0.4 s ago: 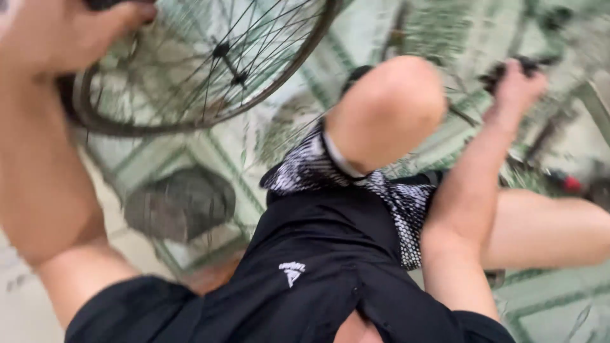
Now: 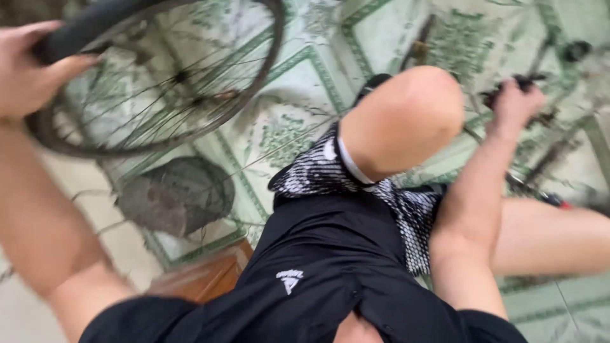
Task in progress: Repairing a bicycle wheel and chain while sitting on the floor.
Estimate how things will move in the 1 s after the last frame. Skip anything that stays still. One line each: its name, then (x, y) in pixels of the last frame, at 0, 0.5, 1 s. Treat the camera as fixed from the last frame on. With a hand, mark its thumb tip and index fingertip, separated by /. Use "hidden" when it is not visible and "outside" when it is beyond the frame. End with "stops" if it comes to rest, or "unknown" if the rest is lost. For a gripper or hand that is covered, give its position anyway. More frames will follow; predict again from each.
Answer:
spoked bicycle wheel: (172, 74) (166, 60) (160, 44)
small black metal bike part: (511, 90) (514, 98) (506, 103)
right hand: (509, 80)/(512, 79) (505, 90)/(506, 89) (500, 96)/(500, 99)

